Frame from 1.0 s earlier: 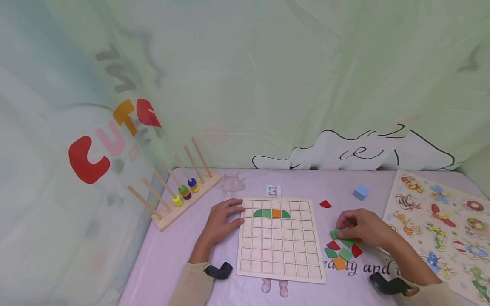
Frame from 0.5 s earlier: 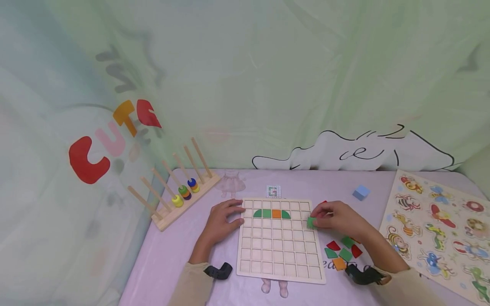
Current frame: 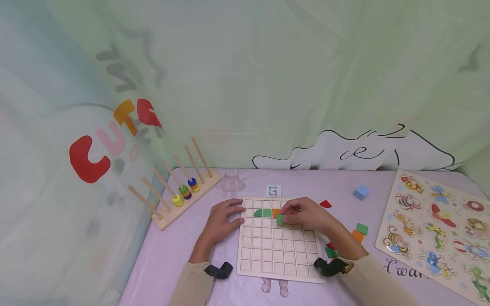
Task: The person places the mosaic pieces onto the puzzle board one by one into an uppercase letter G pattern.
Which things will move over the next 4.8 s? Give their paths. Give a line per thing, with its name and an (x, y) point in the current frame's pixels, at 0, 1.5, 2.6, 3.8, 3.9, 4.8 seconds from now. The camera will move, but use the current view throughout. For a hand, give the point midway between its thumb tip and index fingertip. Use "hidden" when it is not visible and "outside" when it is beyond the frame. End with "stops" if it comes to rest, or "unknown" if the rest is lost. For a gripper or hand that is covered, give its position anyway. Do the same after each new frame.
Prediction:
green square mosaic tile: (281, 220) (257, 220) stops
right hand: (292, 217) (270, 217) (270, 220) (280, 220) (286, 219) (347, 232)

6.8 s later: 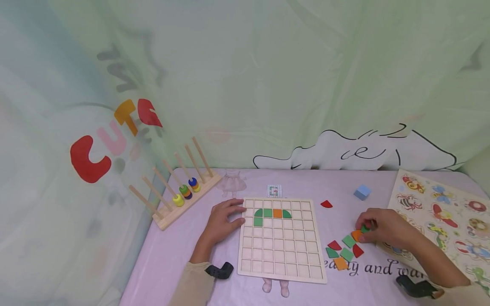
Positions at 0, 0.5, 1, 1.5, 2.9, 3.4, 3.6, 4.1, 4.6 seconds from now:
orange square mosaic tile: (358, 235) (350, 230) (323, 220) (292, 220) (258, 230) stops
right hand: (368, 234) (361, 231) (332, 219) (301, 219) (270, 228) stops

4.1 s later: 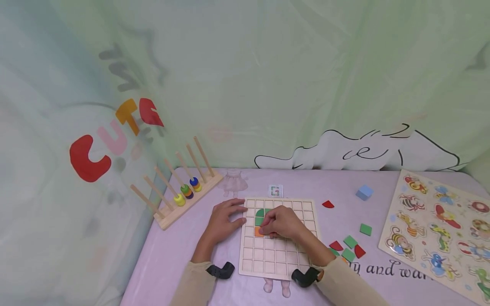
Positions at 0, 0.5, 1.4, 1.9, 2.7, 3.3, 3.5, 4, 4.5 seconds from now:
green square mosaic tile: (366, 229) (366, 229) (366, 229) (366, 230) (365, 230) (365, 229) (365, 229) (365, 228) (350, 234)
right hand: (272, 230) (273, 230) (287, 223) (334, 221) (375, 225) (375, 228) (375, 228) (376, 229) (362, 232)

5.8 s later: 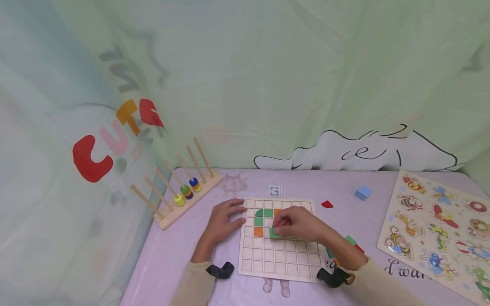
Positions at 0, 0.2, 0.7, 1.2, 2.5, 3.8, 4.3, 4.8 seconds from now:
green square mosaic tile: (274, 233) (268, 236) (260, 240) stops
right hand: (285, 231) (279, 233) (273, 238) (273, 240) (274, 240) (307, 220) (334, 204) (337, 203)

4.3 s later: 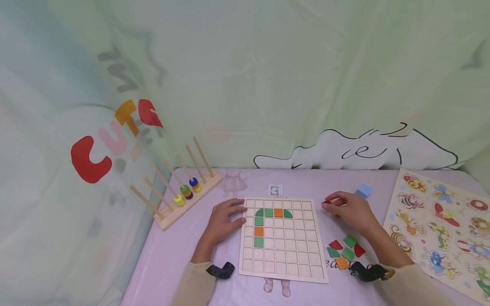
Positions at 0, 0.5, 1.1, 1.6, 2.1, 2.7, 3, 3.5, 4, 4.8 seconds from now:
red quarter-circle mosaic tile: (327, 203) (327, 204) (326, 204) (328, 203) (322, 205) (301, 215) (288, 226) (265, 243) (260, 253) (259, 253)
right hand: (334, 204) (337, 203) (338, 203) (339, 204) (332, 203) (310, 214) (297, 224) (278, 239) (273, 248) (272, 249)

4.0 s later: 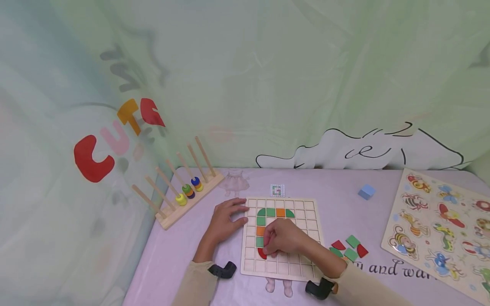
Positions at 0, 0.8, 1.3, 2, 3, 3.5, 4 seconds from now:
right hand: (275, 248) (274, 249) (274, 249) (277, 248) (334, 231) (357, 234) (360, 237)

